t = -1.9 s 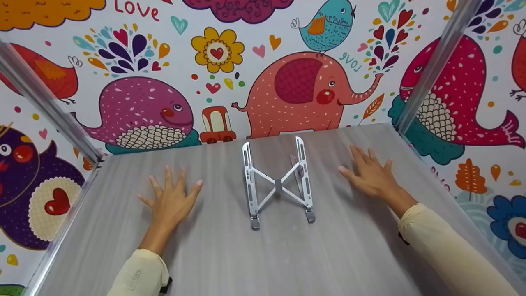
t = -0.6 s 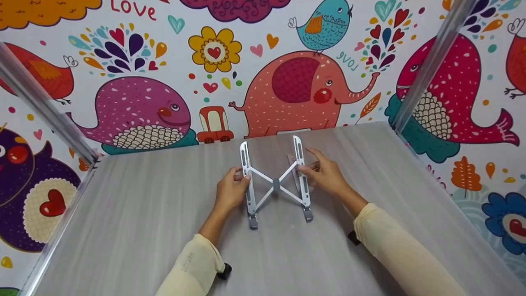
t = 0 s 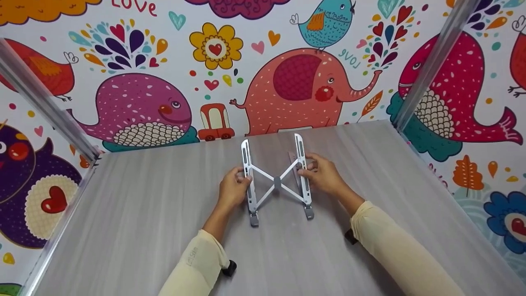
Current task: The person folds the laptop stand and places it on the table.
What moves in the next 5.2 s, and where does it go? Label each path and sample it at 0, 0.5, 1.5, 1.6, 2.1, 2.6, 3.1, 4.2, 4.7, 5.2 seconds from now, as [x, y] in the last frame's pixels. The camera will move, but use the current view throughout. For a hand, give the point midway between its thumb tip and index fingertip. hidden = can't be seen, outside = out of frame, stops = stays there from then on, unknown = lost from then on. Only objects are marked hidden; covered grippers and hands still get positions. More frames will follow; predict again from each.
silver folding laptop stand: [277, 183] [277, 182] [277, 183] [277, 182] [277, 183] [277, 180] [278, 176] [283, 172] stops
left hand: [248, 177] [249, 177] [250, 177] [251, 177] [251, 178] [255, 178] [261, 176] [279, 175] stops
right hand: [299, 168] [298, 174] [297, 174] [297, 175] [297, 174] [295, 175] [292, 176] [282, 178] stops

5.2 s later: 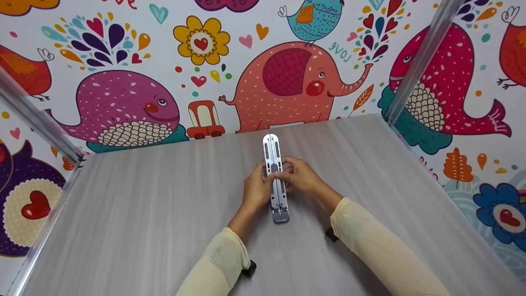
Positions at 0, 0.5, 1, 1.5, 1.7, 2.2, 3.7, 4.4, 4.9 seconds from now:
left hand: [270, 174] [278, 198] [278, 205] [277, 203] [276, 203] [273, 206] [254, 204] stops
right hand: [274, 175] [272, 139] [265, 144] [266, 145] [267, 145] [269, 147] [281, 151] [280, 150] [296, 142]

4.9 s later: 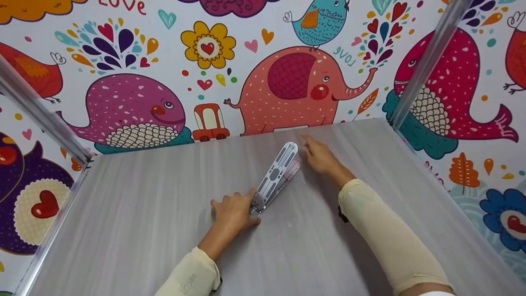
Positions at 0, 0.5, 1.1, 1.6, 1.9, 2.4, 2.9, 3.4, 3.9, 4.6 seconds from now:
left hand: [258, 208] [255, 207] [251, 204] [247, 203] [246, 201] [243, 196] [242, 192] [259, 188] [259, 187] [255, 184]
right hand: [300, 145] [292, 170] [291, 173] [297, 180] [300, 184] [306, 190] [306, 192] [303, 181] [303, 186] [304, 195]

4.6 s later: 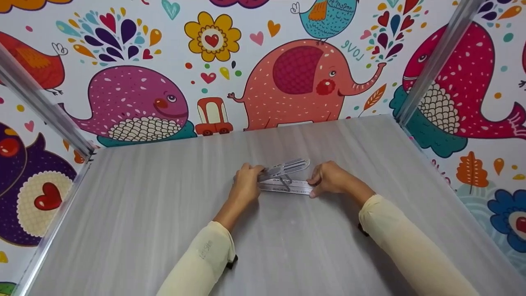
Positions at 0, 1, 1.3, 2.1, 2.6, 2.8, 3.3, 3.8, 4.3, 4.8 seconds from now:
left hand: [259, 180] [263, 173] [263, 172] [265, 172] [267, 170] [268, 170] [270, 172] stops
right hand: [308, 192] [306, 210] [306, 210] [304, 211] [301, 218] [298, 221] [288, 227] [281, 231] stops

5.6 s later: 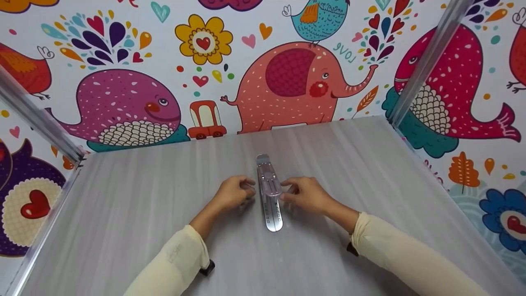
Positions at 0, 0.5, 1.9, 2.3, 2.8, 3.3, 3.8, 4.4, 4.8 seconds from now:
silver folding laptop stand: [270, 180] [269, 180] [265, 175] [268, 182] [267, 187] [268, 191] [268, 192] [268, 192] [268, 182]
left hand: [254, 192] [264, 201] [259, 180] [262, 177] [261, 182] [266, 200] [272, 223] [272, 222] [272, 211]
right hand: [280, 196] [275, 199] [271, 179] [268, 178] [269, 183] [271, 199] [272, 225] [274, 222] [275, 210]

